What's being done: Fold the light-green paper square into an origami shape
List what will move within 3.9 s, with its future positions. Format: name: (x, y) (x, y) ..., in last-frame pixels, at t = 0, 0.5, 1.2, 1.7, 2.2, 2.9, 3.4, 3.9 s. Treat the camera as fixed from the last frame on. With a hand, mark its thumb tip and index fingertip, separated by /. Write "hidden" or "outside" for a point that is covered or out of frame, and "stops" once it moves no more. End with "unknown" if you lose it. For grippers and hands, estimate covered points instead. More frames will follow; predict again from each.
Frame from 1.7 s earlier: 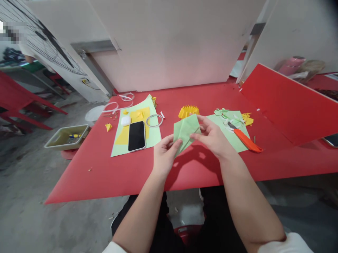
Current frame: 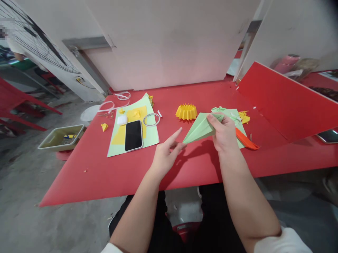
folded light-green origami paper: (201, 127) (184, 127) (181, 123) (182, 123) (182, 124) (181, 123) (184, 122) (191, 125)
left hand: (185, 145)/(181, 129) (181, 138)/(172, 129) (182, 140)/(176, 134) (182, 140)/(178, 133) (182, 140)/(178, 133) (177, 138)/(176, 135) (182, 140)/(170, 126) (187, 144)/(180, 130)
right hand: (207, 115)/(208, 117) (186, 130)/(185, 127) (182, 131)/(180, 128) (182, 131)/(180, 127) (183, 130)/(181, 126) (181, 132)/(179, 127) (180, 130)/(180, 125) (191, 121)/(192, 120)

